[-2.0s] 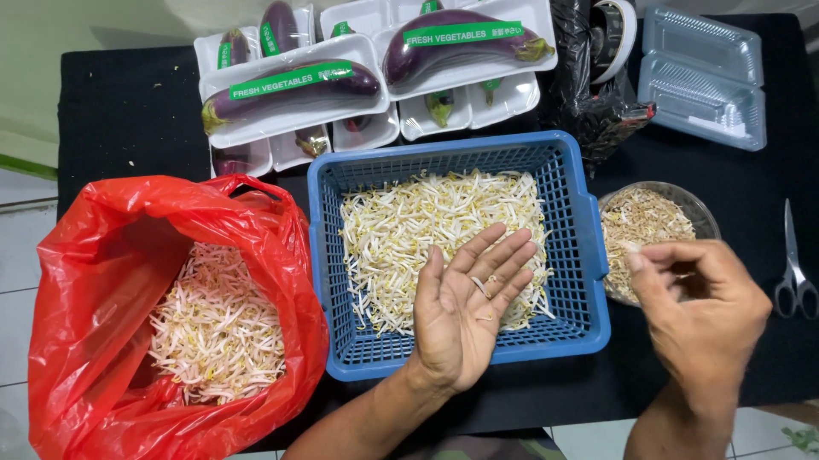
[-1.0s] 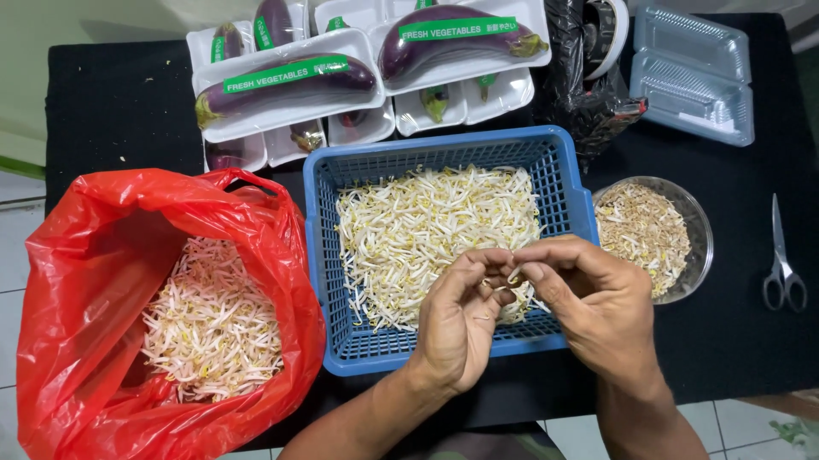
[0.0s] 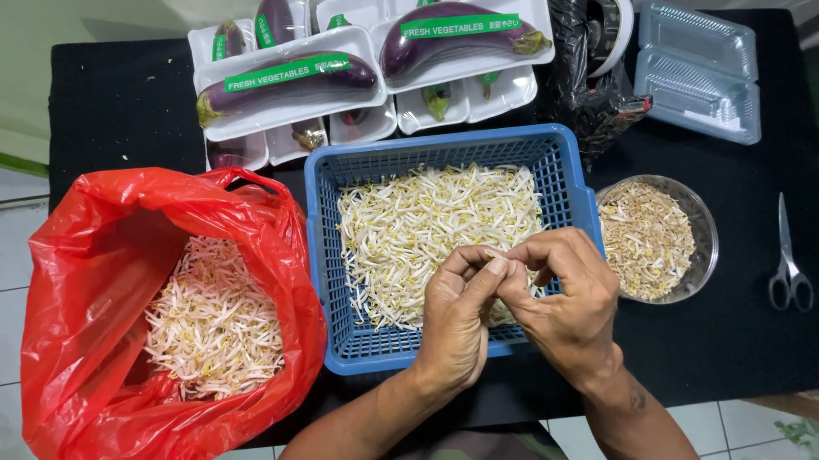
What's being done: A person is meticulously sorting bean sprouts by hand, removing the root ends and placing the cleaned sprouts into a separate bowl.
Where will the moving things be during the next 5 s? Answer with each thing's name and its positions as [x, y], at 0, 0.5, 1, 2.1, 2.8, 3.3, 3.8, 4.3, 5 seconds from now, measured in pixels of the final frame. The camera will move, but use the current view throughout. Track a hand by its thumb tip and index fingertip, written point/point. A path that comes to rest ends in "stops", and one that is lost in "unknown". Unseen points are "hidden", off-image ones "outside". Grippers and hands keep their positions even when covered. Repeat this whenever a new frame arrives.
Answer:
handful of bean sprouts: hidden hidden hidden hidden hidden hidden hidden [164, 273] [158, 330]
single bean sprout: [500, 257] [577, 255] hidden hidden hidden hidden hidden hidden hidden
left hand: [498, 262]/[495, 258] [443, 242]/[489, 242] [404, 237]/[469, 227] [739, 166]/[750, 143] [215, 330]/[232, 292] [209, 268]/[217, 267] [241, 291]/[208, 269] [171, 271]/[176, 257] [109, 309]/[90, 265]
right hand: [508, 255]/[514, 263] [588, 229]/[580, 254] [503, 260]/[508, 265] [785, 321]/[782, 247] unknown

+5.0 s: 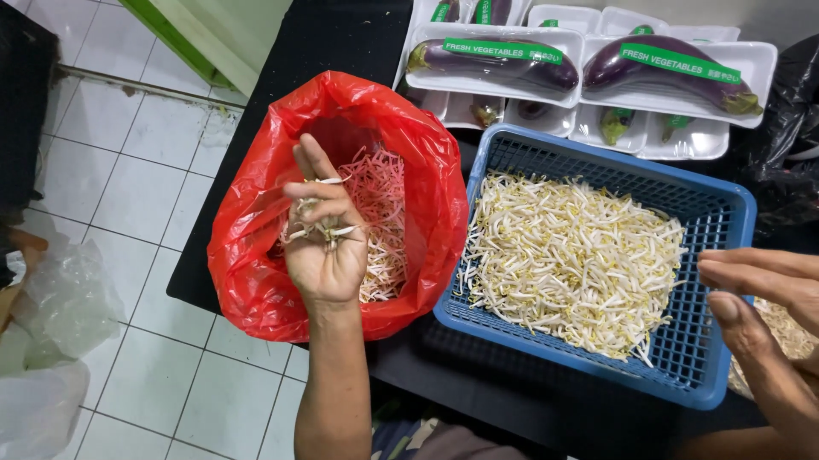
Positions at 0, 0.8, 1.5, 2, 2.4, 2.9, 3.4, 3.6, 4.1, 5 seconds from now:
handful of bean sprouts: [320, 224] [354, 227] [474, 260] [531, 317] [553, 286] [604, 299] [594, 298] [594, 305] [599, 322] [595, 316]
left hand: [298, 190]/[300, 150] [338, 192]/[344, 167] [476, 218]/[496, 214] [544, 276]/[576, 292] [551, 239]/[604, 250] [615, 252]/[675, 260] [601, 252]/[650, 262] [623, 265]/[640, 258] [641, 282]/[647, 296] [647, 297]/[650, 307]
right hand: [717, 303]/[706, 266] [662, 300]/[659, 263] [597, 280]/[595, 275] [660, 285]/[656, 299] [672, 285]/[668, 270] [759, 336]/[768, 315] [664, 291]/[665, 272] [674, 284]/[681, 285] [678, 288]/[672, 260] [674, 287]/[667, 298]

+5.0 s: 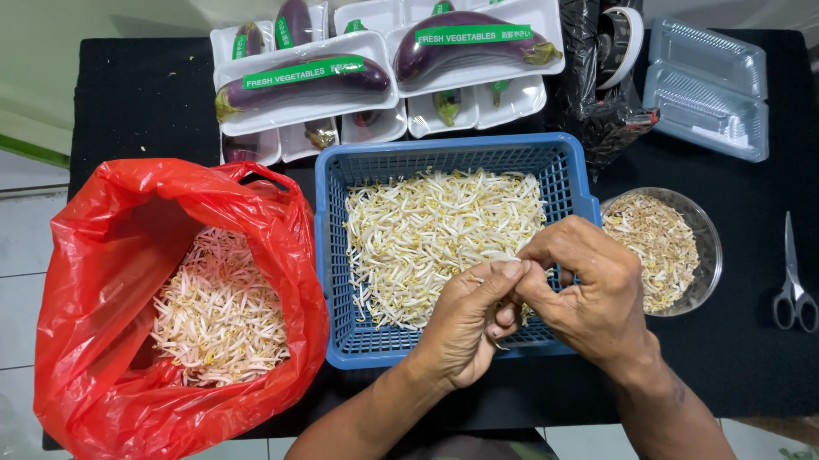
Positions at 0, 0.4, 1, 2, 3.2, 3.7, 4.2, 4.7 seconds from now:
handful of bean sprouts: [479, 300] [479, 297] [484, 302] hidden [494, 320] [479, 292] [471, 288] [479, 302]
left hand: [516, 266]/[524, 272] [462, 238]/[523, 254] [479, 248]/[532, 247] [516, 271]/[520, 280] [508, 260]/[517, 272] [453, 237]/[515, 230] [451, 241]/[496, 227] [486, 264]/[506, 257]
right hand: [525, 257]/[521, 269] [619, 256]/[621, 263] [510, 288]/[499, 265] [546, 269]/[539, 244] [524, 268]/[531, 271] [579, 296]/[577, 281] [497, 322]/[500, 312] [522, 280]/[525, 300]

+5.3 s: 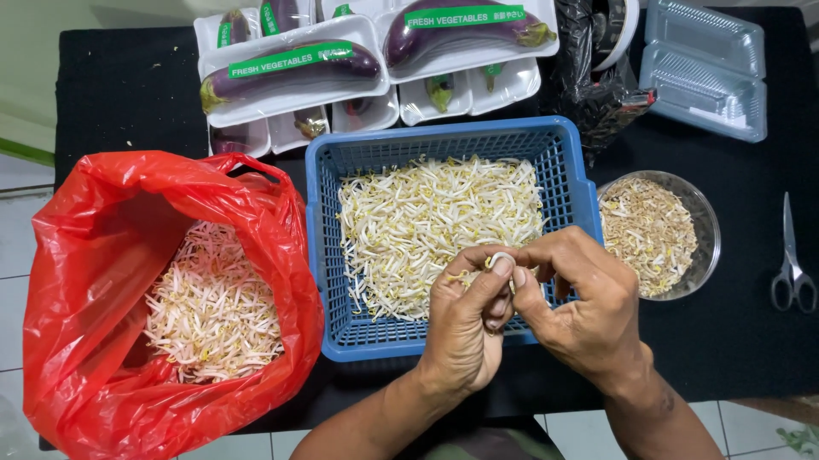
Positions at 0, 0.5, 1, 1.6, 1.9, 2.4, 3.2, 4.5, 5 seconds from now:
handful of bean sprouts: hidden hidden [474, 280] [483, 278] [484, 276] [481, 283] [495, 318] [376, 271] [379, 274]
left hand: [508, 265]/[508, 259] [508, 263]/[509, 267] [451, 231]/[501, 212] [463, 233]/[508, 209] [467, 232]/[507, 210] [466, 242]/[507, 222] [520, 271]/[524, 282] [371, 232]/[399, 226] [375, 233]/[404, 220]
right hand: [514, 266]/[517, 265] [519, 258]/[526, 282] [664, 229]/[659, 219] [649, 229]/[654, 226] [516, 321]/[518, 293] [510, 289]/[509, 281] [512, 242]/[509, 254] [484, 244]/[462, 243] [459, 257]/[472, 256]

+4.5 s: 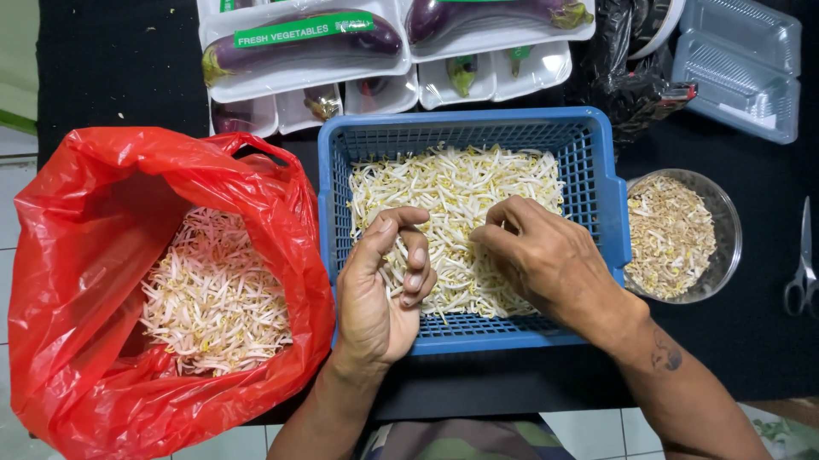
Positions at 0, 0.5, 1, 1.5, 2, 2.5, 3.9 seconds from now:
handful of bean sprouts: [395, 266] [398, 268] hidden hidden hidden [460, 279] hidden
left hand: [392, 224]/[422, 219] [395, 224]/[426, 211] [437, 235]/[461, 228] [487, 261]/[498, 249] [456, 244]/[486, 240] [459, 234]/[502, 216] [508, 254]/[503, 243]
right hand: [506, 240]/[485, 238] [482, 252]/[495, 252] [512, 236]/[506, 234] [518, 227]/[523, 234] [549, 227]/[552, 247] [692, 242]/[685, 221] [521, 250]/[531, 246]

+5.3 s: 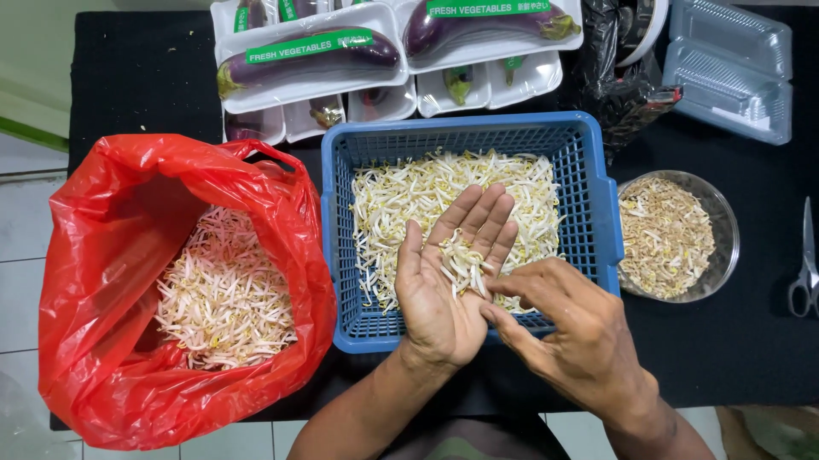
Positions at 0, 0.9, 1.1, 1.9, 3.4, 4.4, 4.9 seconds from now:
left hand: [412, 218]/[480, 190] [440, 223]/[480, 196] [451, 228]/[484, 207] [503, 250]/[499, 241] [445, 223]/[500, 197] [461, 233]/[496, 207] [502, 245]/[514, 233]
right hand: [484, 309]/[488, 284] [489, 273]/[498, 272] [512, 261]/[515, 269] [510, 236]/[512, 257] [503, 278]/[505, 256] [499, 277]/[504, 268] [511, 247]/[522, 244]

